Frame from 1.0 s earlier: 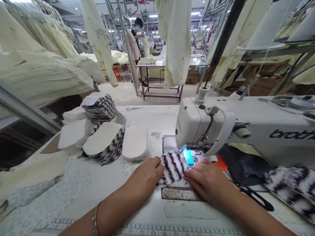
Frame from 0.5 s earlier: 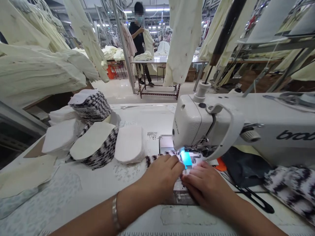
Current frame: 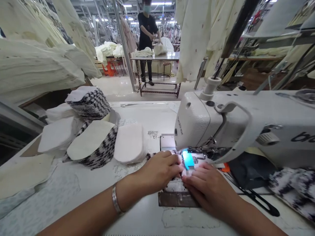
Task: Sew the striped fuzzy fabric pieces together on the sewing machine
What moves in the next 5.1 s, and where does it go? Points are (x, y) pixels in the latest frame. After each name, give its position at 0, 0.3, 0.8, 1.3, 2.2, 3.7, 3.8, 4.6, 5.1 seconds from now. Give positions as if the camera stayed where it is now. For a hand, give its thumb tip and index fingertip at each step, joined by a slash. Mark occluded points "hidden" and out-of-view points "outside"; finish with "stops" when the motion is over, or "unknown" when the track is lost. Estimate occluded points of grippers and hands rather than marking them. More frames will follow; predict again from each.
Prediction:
black-and-white striped fuzzy fabric piece: (170, 165) (175, 169) (174, 169) (176, 167) (176, 165) (171, 169) (172, 169) (174, 172) (177, 175)
left hand: (180, 173)/(184, 172) (175, 164)/(182, 167) (178, 161)/(182, 162) (177, 170)/(181, 167) (178, 166)/(176, 170) (173, 186)/(169, 188) (174, 187)/(171, 189) (179, 199)/(175, 203) (183, 182)/(183, 171)
right hand: (189, 181)/(187, 186) (191, 180)/(187, 181) (188, 175)/(183, 173) (187, 175)/(184, 179) (195, 171)/(188, 169) (185, 198)/(186, 205) (185, 196)/(187, 205) (194, 203)/(192, 210) (191, 203)/(188, 209)

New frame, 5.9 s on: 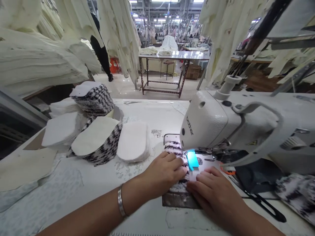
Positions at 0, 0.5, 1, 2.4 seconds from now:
black-and-white striped fuzzy fabric piece: (176, 164) (175, 152) (169, 140) outside
left hand: (183, 173)/(187, 169) (184, 162)/(181, 161) (180, 151)/(177, 150) (158, 220)/(155, 214)
right hand: (192, 183)/(192, 190) (190, 172)/(191, 177) (190, 171)/(187, 172) outside/(206, 191)

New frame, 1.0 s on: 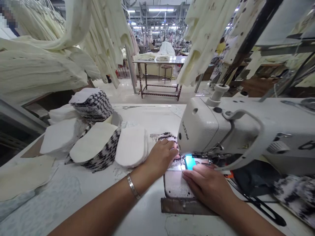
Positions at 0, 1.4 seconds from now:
black-and-white striped fuzzy fabric piece: (168, 144) outside
left hand: (179, 155)/(176, 155) (156, 228)/(153, 222)
right hand: (189, 175)/(186, 176) outside/(204, 196)

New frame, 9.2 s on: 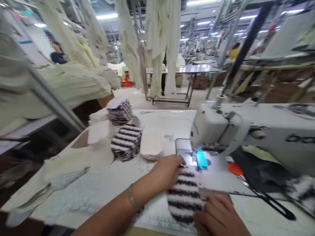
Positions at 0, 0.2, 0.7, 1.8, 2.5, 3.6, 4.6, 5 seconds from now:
black-and-white striped fuzzy fabric piece: (184, 195) (186, 194) (184, 193) (184, 189) (193, 185) (195, 180) (188, 165) (185, 156)
left hand: (181, 171)/(186, 167) (183, 168)/(186, 167) (179, 166)/(184, 167) (178, 162)/(184, 164) (194, 172)/(195, 170) (201, 174)/(200, 174) (198, 169)/(197, 170) (194, 161)/(192, 162)
right hand: (204, 213)/(199, 220) (204, 215)/(197, 218) (205, 214)/(197, 217) (202, 212)/(194, 213) (210, 199)/(203, 203) (212, 195)/(204, 197) (204, 176)/(201, 181) (204, 169)/(197, 167)

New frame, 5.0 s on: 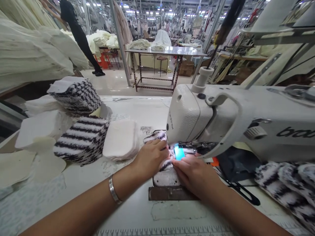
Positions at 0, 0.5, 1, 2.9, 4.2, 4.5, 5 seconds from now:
black-and-white striped fuzzy fabric piece: (160, 151) (164, 155) (164, 156) (164, 160) (164, 156) (165, 157) (164, 168)
left hand: (169, 156)/(168, 156) (169, 155)/(166, 154) (162, 155)/(164, 155) (169, 162)/(172, 158) (167, 158)/(170, 159) (166, 155)/(168, 154) (153, 183)/(162, 172)
right hand: (179, 164)/(172, 163) (179, 170)/(176, 170) (174, 165)/(174, 168) (176, 171)/(178, 178) (176, 165)/(176, 170) (177, 166)/(174, 166) (191, 171)/(183, 169)

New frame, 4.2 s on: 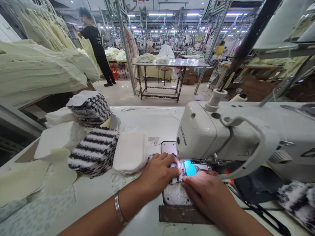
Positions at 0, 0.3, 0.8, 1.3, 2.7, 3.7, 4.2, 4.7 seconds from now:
black-and-white striped fuzzy fabric piece: (174, 170) (175, 171) (175, 184) (170, 186) (175, 184) (175, 183) (177, 188) (174, 178)
left hand: (177, 172)/(181, 173) (177, 169)/(178, 168) (164, 201)/(173, 189) (179, 180)/(185, 179) (190, 220)/(184, 210) (183, 203)/(184, 206) (187, 196)/(185, 182) (185, 183)/(184, 173)
right hand: (188, 181)/(187, 187) (189, 182)/(185, 182) (205, 189)/(196, 187) (199, 194)/(191, 196) (203, 213)/(202, 221) (195, 210)/(190, 198) (191, 208)/(192, 217) (190, 193)/(192, 200)

